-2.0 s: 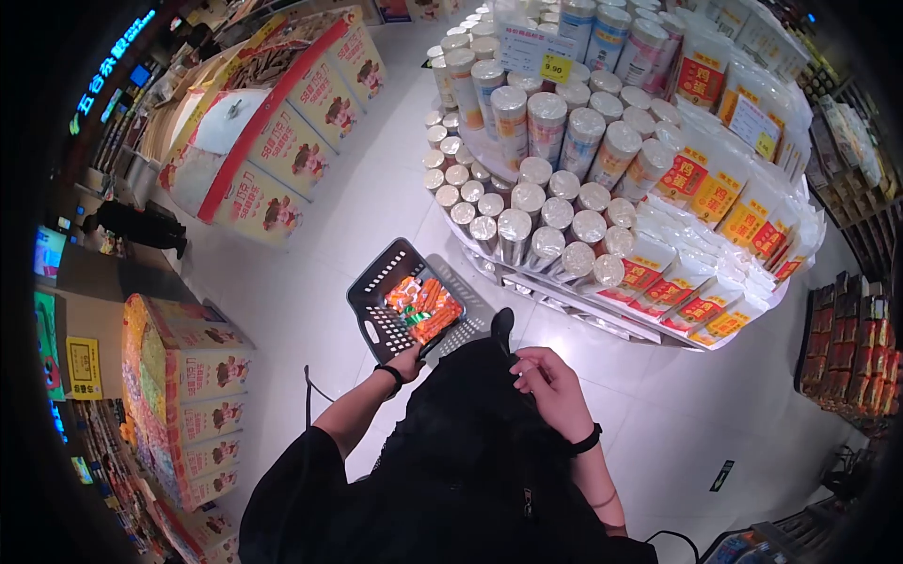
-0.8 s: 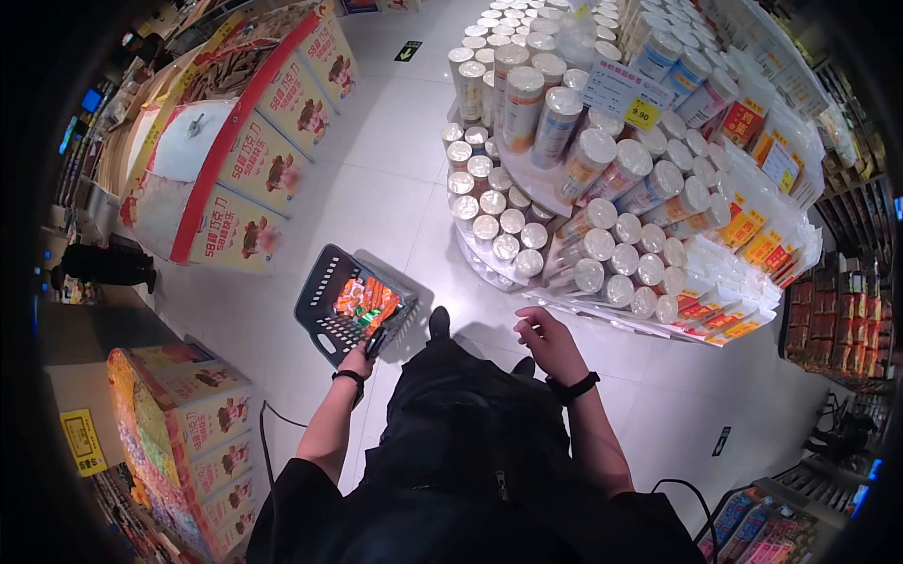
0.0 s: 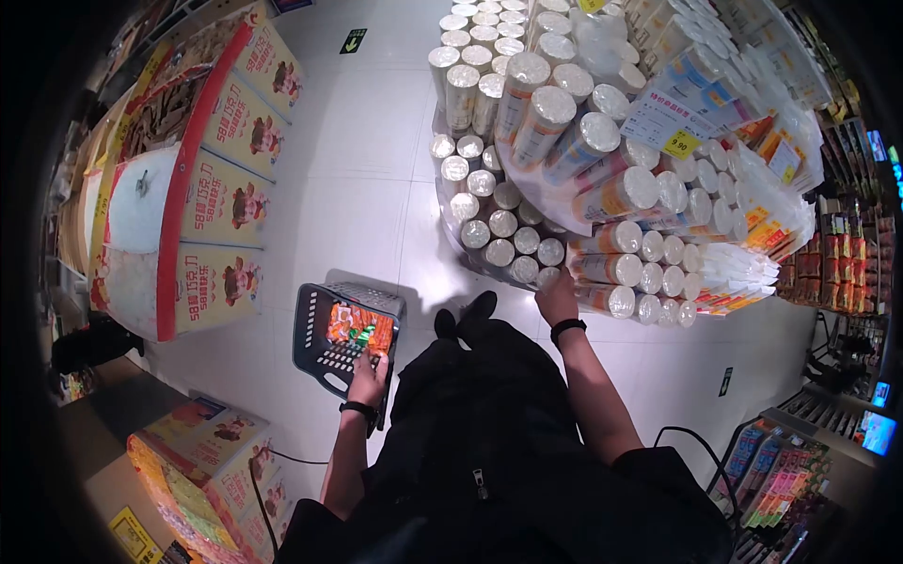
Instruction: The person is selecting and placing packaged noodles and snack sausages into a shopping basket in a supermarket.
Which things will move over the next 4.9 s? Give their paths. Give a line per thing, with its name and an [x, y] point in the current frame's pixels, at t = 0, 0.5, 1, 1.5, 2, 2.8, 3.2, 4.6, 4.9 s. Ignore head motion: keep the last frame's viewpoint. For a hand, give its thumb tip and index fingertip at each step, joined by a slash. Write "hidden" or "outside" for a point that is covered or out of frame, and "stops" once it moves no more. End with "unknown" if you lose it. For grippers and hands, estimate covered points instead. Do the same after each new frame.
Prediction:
dark gray wheeled shopping basket: [343, 340] [317, 305] [317, 305] [317, 305] [317, 305] [317, 305] [317, 305] [317, 305] hidden
cylindrical pack of dried noodles: [549, 279] [543, 285] [553, 275] [572, 183] [577, 173] [563, 285] [551, 286] [547, 279] [547, 279]
left hand: [386, 360]/[366, 349] [441, 277]/[436, 265] [431, 207]/[432, 204] [331, 252]/[332, 255] [359, 241]/[363, 240] [353, 237]/[356, 235] [358, 214]/[363, 213] [349, 245]/[352, 245] [350, 247]/[352, 250]
right hand: [542, 293]/[564, 267] [539, 297]/[557, 280] [553, 280]/[589, 278] [567, 185]/[617, 181] [563, 171]/[619, 176] [554, 286]/[593, 294] [542, 285]/[573, 286] [497, 332]/[503, 325] [486, 353]/[487, 354]

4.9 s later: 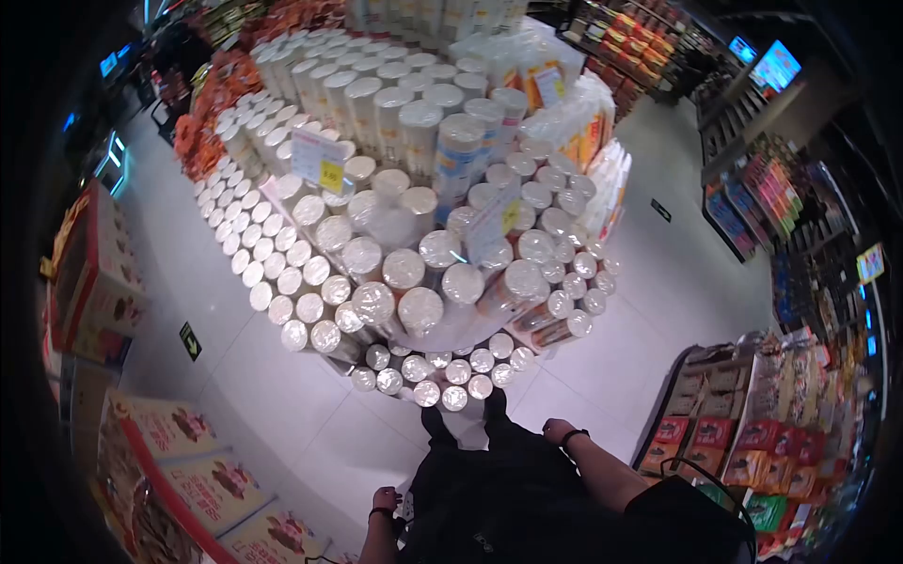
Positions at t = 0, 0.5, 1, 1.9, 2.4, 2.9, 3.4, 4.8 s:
dark gray wheeled shopping basket: hidden hidden hidden hidden hidden hidden [619, 470] [695, 320]
left hand: [393, 488]/[395, 486] [403, 465]/[403, 464] [460, 455]/[452, 451] [549, 389]/[541, 388] [607, 355]/[601, 354] [602, 357]/[594, 355] [644, 320]/[639, 321] [633, 276]/[630, 279]
right hand: [544, 432]/[544, 430] [580, 456]/[576, 449] [554, 535]/[547, 532] [621, 499]/[619, 500] [635, 486]/[632, 488] [618, 489]/[612, 492] [655, 462]/[651, 462] [702, 346]/[698, 335]

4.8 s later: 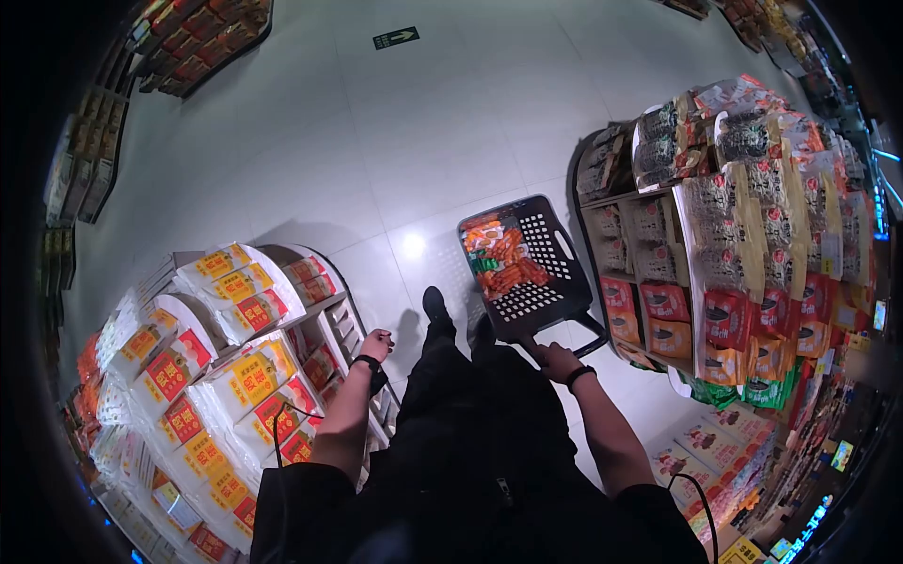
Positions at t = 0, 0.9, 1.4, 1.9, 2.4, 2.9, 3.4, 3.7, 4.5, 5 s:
dark gray wheeled shopping basket: [525, 268] [453, 261] [438, 276] [385, 280] [336, 273] [289, 231] [246, 174] [223, 174] [162, 197] [133, 209]
left hand: [388, 337]/[389, 333] [458, 368]/[451, 356] [454, 366]/[447, 356] [454, 338]/[445, 328] [393, 317]/[392, 309] [333, 261]/[332, 255] [280, 221]/[285, 218] [258, 208]/[259, 205] [186, 193]/[188, 191] [152, 208]/[153, 208]
right hand: [544, 368]/[532, 342] [537, 269]/[531, 257] [520, 302]/[520, 300] [466, 323]/[468, 319] [411, 304]/[418, 296] [348, 246]/[353, 240] [282, 193]/[281, 190] [255, 180]/[255, 177] [186, 172]/[185, 171] [148, 192]/[150, 192]

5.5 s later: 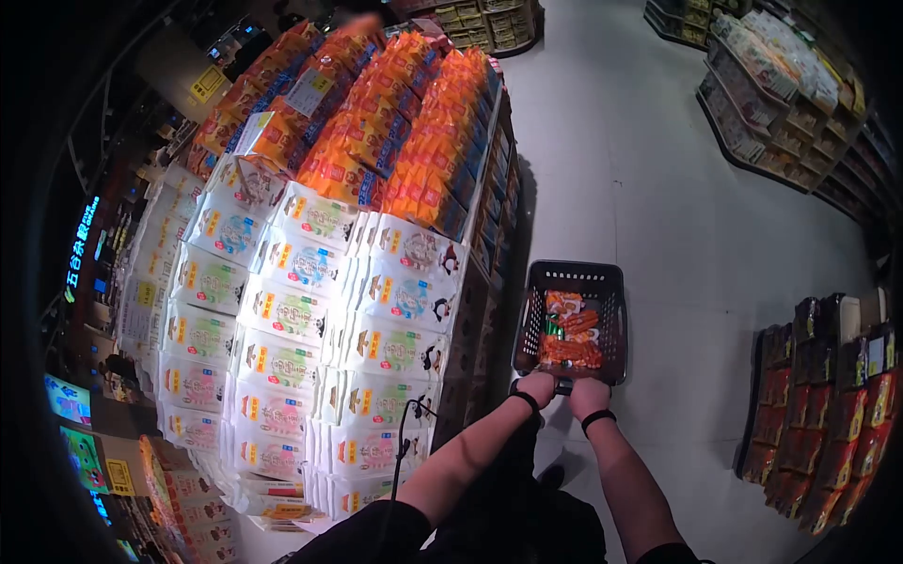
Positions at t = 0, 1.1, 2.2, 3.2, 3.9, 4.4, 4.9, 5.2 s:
dark gray wheeled shopping basket: [571, 321] [578, 196] [579, 290] [544, 441] outside outside outside outside
left hand: [549, 393]/[549, 392] [550, 253]/[553, 253] outside outside outside outside outside outside
right hand: [573, 392]/[576, 392] [575, 252]/[581, 256] [579, 314]/[573, 297] [546, 466]/[554, 454] outside outside outside outside

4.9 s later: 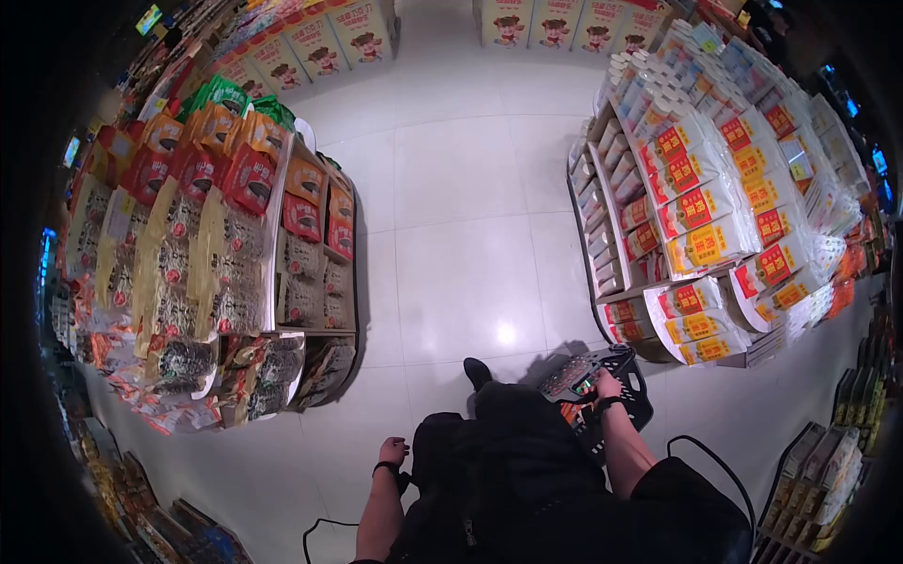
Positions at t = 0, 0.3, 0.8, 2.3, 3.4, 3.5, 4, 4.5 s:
dark gray wheeled shopping basket: [604, 396] [569, 360] [524, 297] [498, 282] [595, 390] [606, 406] [650, 444] [686, 437]
left hand: [401, 443]/[403, 440] [369, 376]/[373, 373] [337, 274]/[340, 274] [429, 271]/[423, 263] [583, 354]/[580, 339] [594, 369]/[591, 354] [629, 408]/[639, 396] [651, 444]/[658, 431]
right hand: [599, 370]/[595, 376] [569, 320]/[566, 327] [511, 267]/[510, 279] [436, 331]/[441, 329] [434, 450]/[432, 450] [448, 456]/[446, 455] [580, 455]/[586, 459] [635, 457]/[637, 459]

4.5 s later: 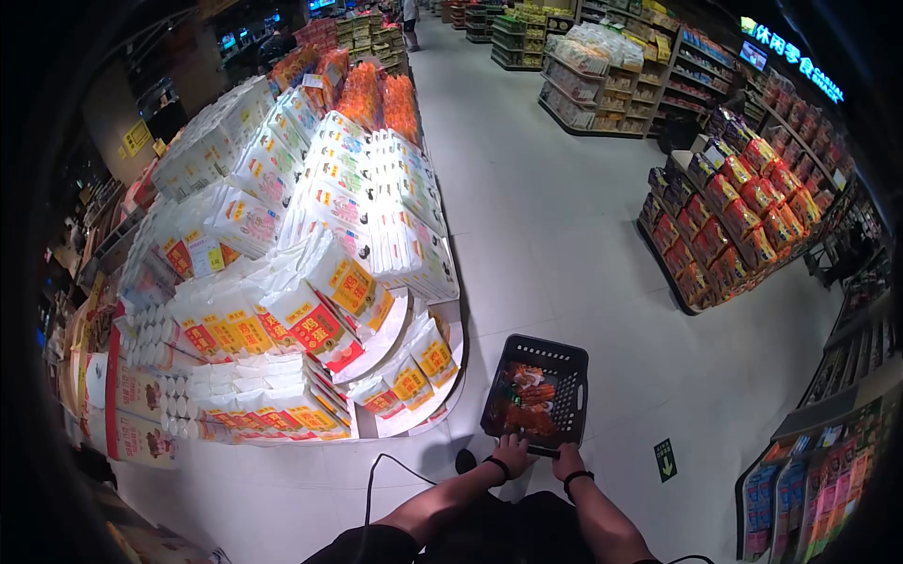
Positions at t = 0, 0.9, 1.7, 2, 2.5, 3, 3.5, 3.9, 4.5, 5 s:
dark gray wheeled shopping basket: [536, 393] [534, 280] [508, 210] [504, 186] [504, 160] [491, 136] [475, 120] [474, 105] [468, 93] [451, 85]
left hand: [537, 460]/[525, 442] [534, 338]/[518, 325] [520, 243]/[504, 239] [516, 213]/[501, 211] [507, 183]/[494, 182] [494, 154]/[483, 154] [484, 133]/[474, 134] [479, 117]/[470, 118] [472, 103]/[462, 106] [466, 90]/[457, 95]
right hand: [555, 458]/[558, 453] [553, 331]/[555, 319] [535, 247]/[535, 242] [530, 215]/[532, 210] [523, 183]/[520, 179] [508, 156]/[507, 152] [498, 135]/[495, 133] [492, 116]/[489, 114] [483, 101]/[480, 100] [475, 89]/[471, 89]

